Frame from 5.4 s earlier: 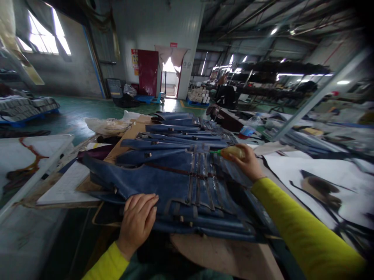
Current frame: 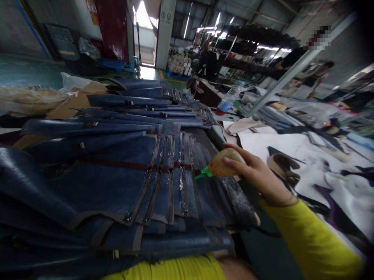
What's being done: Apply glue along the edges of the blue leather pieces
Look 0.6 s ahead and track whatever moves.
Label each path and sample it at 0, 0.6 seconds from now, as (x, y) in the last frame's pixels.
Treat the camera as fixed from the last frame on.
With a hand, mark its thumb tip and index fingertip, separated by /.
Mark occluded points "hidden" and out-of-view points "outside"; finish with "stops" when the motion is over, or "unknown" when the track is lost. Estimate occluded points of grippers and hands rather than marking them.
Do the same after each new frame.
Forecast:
yellowish glue bottle with green nozzle: (225, 163) (231, 185)
right hand: (225, 160)/(222, 146) (231, 181)/(225, 163)

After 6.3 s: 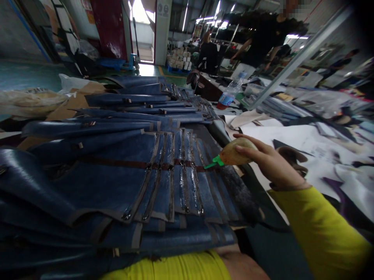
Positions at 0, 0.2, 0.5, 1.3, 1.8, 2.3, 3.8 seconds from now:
yellowish glue bottle with green nozzle: (236, 152) (236, 154) (244, 166) (248, 178) (263, 195) (264, 198) (242, 168)
right hand: (236, 146)/(233, 136) (237, 148)/(234, 138) (245, 160)/(240, 146) (250, 178)/(244, 158) (262, 191)/(251, 168) (267, 198)/(256, 174) (245, 175)/(248, 153)

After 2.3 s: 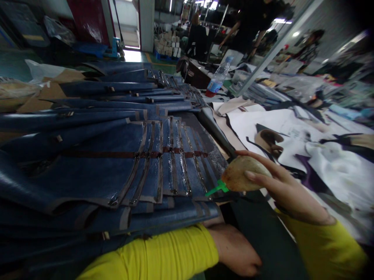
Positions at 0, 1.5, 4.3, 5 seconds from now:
yellowish glue bottle with green nozzle: (244, 174) (227, 150) (221, 129) (220, 129)
right hand: (247, 174)/(238, 154) (229, 155)/(232, 135) (221, 124)/(221, 116) (220, 124)/(222, 116)

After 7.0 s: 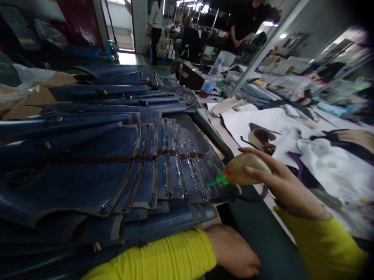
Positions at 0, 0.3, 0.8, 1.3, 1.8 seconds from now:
yellowish glue bottle with green nozzle: (244, 170) (252, 178) (246, 179) (232, 157) (230, 159)
right hand: (246, 170)/(240, 152) (254, 179)/(248, 158) (248, 183)/(247, 161) (234, 162)/(237, 143) (232, 163)/(233, 144)

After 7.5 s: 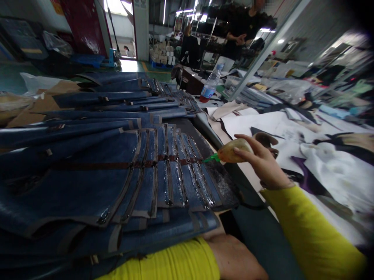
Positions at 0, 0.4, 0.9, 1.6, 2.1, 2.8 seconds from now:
yellowish glue bottle with green nozzle: (234, 152) (245, 164) (254, 177) (264, 190) (245, 171) (261, 188)
right hand: (235, 149)/(235, 137) (244, 159)/(241, 146) (254, 174)/(249, 157) (266, 191)/(261, 170) (247, 173)/(247, 155) (264, 191)/(258, 168)

